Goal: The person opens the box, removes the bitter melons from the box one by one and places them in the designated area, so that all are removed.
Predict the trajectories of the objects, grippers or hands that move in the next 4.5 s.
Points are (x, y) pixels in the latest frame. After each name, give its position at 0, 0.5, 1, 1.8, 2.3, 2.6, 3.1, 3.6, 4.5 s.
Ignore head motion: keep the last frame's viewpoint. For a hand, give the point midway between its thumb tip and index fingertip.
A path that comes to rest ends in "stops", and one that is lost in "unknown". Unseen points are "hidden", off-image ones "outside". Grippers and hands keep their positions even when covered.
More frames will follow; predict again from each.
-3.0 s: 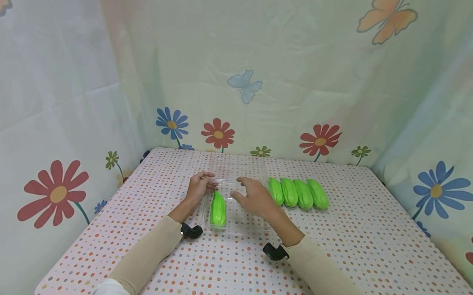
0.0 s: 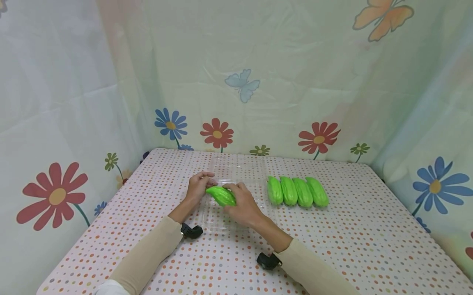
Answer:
green bitter melon: (222, 196) (222, 196) (228, 192) (242, 183) (252, 175) (262, 169) (278, 161) (292, 159) (322, 163)
right hand: (234, 197) (232, 196) (238, 189) (249, 179) (261, 171) (271, 164) (287, 157) (301, 154) (332, 158)

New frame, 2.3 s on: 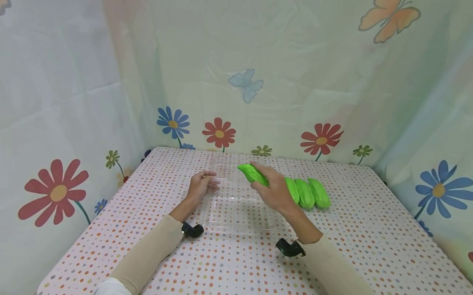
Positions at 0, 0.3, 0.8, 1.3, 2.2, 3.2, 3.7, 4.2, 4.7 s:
green bitter melon: (254, 175) (264, 170) (280, 162) (294, 160) (324, 164) (332, 176) (330, 182) (331, 187) (332, 191)
right hand: (262, 172) (273, 165) (289, 157) (303, 155) (334, 159) (343, 172) (342, 177) (344, 181) (345, 184)

